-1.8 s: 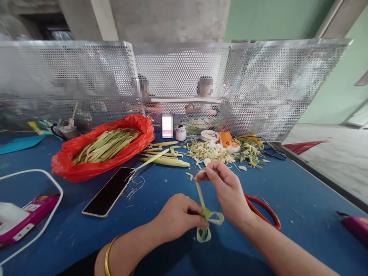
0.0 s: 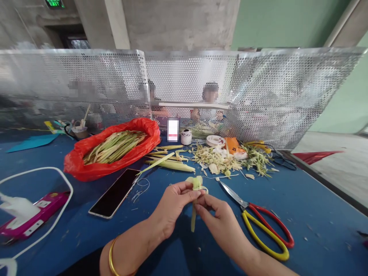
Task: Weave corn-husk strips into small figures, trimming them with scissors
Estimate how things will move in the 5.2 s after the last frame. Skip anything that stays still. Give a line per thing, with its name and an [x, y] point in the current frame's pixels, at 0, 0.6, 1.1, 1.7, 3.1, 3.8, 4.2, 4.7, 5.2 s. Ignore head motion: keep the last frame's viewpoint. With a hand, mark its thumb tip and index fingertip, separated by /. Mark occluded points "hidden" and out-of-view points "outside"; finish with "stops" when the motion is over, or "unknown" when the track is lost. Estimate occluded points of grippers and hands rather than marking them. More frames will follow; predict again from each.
pale green woven corn-husk figure: [197, 185] [191, 182] [198, 189] [197, 190] [196, 193] [201, 201] [207, 209] [198, 186] [197, 188]
left hand: [203, 192]/[204, 188] [197, 184]/[198, 188] [198, 185]/[201, 190] [203, 191]/[201, 194] [198, 185]/[199, 194] [205, 193]/[206, 202] [212, 207]/[212, 215] [202, 190]/[205, 188] [203, 192]/[204, 191]
right hand: [197, 204]/[199, 215] [196, 221]/[198, 229] [204, 193]/[205, 200] [204, 195]/[202, 202] [207, 198]/[210, 208] [203, 188]/[202, 198] [206, 188]/[211, 198] [208, 192]/[207, 200] [198, 202]/[203, 217]

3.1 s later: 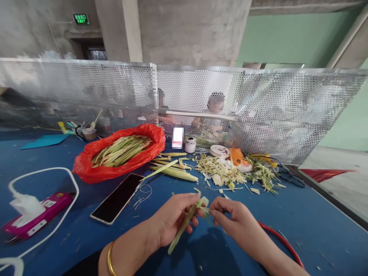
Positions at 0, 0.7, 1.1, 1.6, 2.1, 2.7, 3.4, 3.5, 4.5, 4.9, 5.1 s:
pale green woven corn-husk figure: [200, 205] [205, 214] [211, 223] [202, 197] [201, 199] [204, 204] [214, 230] [214, 232] [208, 218] [206, 208] [202, 203]
left hand: [202, 196]/[203, 206] [209, 205]/[210, 215] [217, 221]/[216, 229] [206, 201]/[209, 200] [208, 204]/[208, 203] [205, 211]/[207, 206] [218, 228]/[212, 249] [220, 233]/[213, 254] [213, 213]/[215, 224] [210, 206]/[212, 213] [203, 196]/[209, 206]
right hand: [211, 210]/[213, 222] [208, 200]/[206, 210] [211, 200]/[216, 211] [212, 204]/[211, 213] [202, 214]/[207, 231] [213, 205]/[211, 207] [206, 206]/[214, 221] [206, 208]/[215, 223] [215, 205]/[218, 215] [220, 196]/[216, 197] [208, 209]/[210, 215]

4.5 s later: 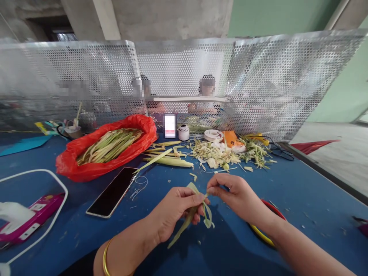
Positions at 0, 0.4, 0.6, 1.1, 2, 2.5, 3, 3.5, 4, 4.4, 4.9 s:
pale green woven corn-husk figure: [202, 200] [200, 191] [195, 187] [195, 189] [191, 182] [191, 181] [191, 182] [191, 181] [191, 182] [187, 181] [187, 183]
left hand: [206, 195]/[209, 204] [203, 189]/[206, 195] [196, 181]/[202, 189] [202, 185]/[201, 194] [201, 184]/[198, 186] [201, 184]/[197, 182] [202, 186]/[196, 184] [198, 184]/[194, 181] [198, 184]/[196, 183] [194, 180]/[193, 180] [193, 178]/[191, 186]
right hand: [209, 188]/[212, 196] [212, 179]/[209, 180] [202, 192]/[204, 197] [207, 188]/[208, 197] [192, 194]/[190, 201] [199, 193]/[198, 203] [201, 194]/[199, 204] [204, 198]/[200, 203] [202, 204]/[195, 204] [199, 198]/[199, 202] [200, 192]/[202, 203]

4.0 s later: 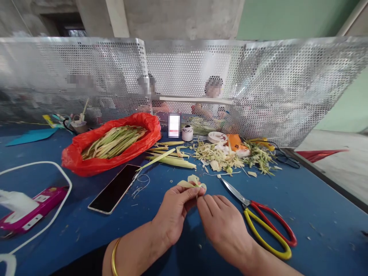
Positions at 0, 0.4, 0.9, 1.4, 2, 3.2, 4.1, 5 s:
pale green woven corn-husk figure: [194, 184] [191, 182] [190, 185] [200, 210] [192, 192] [201, 192] [195, 183] [197, 190]
left hand: [202, 186]/[200, 185] [198, 181]/[197, 182] [197, 180]/[194, 187] [209, 220]/[212, 230] [200, 186]/[202, 192] [206, 187]/[205, 194] [198, 185]/[195, 187] [203, 193]/[201, 191]
right hand: [205, 206]/[197, 206] [202, 200]/[202, 205] [204, 195]/[205, 205] [197, 199]/[198, 207] [207, 219]/[194, 214] [206, 186]/[208, 194] [200, 200]/[201, 201] [201, 203]/[189, 204]

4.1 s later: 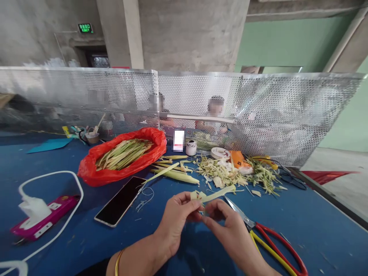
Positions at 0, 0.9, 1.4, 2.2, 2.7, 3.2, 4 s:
pale green woven corn-husk figure: [200, 199] [202, 206] [211, 209] [203, 201] [207, 209] [206, 209] [215, 224]
left hand: [203, 200]/[200, 202] [207, 209]/[206, 208] [218, 218]/[218, 219] [204, 198]/[195, 201] [211, 209]/[205, 210] [207, 210]/[200, 209] [206, 222]/[208, 224]
right hand: [204, 216]/[206, 218] [206, 219]/[195, 219] [212, 203]/[219, 217] [236, 197]/[226, 196] [235, 188]/[228, 192] [217, 211]/[220, 224] [209, 208]/[209, 219]

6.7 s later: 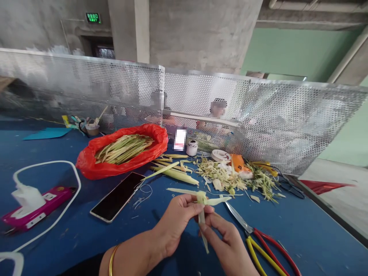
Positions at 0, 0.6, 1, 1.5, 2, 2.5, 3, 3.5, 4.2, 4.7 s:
pale green woven corn-husk figure: [201, 199] [199, 198] [203, 205] [202, 208] [200, 211] [204, 210] [210, 225] [213, 232] [205, 205] [204, 206]
left hand: [209, 205]/[209, 205] [204, 197]/[202, 194] [209, 208]/[207, 206] [214, 212]/[209, 215] [216, 215]/[202, 216] [214, 209]/[207, 214] [217, 220]/[215, 231] [220, 229]/[217, 238] [212, 212]/[210, 206] [212, 211]/[211, 207]
right hand: [200, 220]/[205, 238] [198, 239]/[206, 259] [211, 210]/[211, 213] [210, 216]/[219, 232] [212, 221]/[220, 235] [215, 213]/[214, 226] [212, 210]/[215, 219] [212, 206]/[215, 218] [201, 221]/[200, 229] [202, 223]/[204, 238]

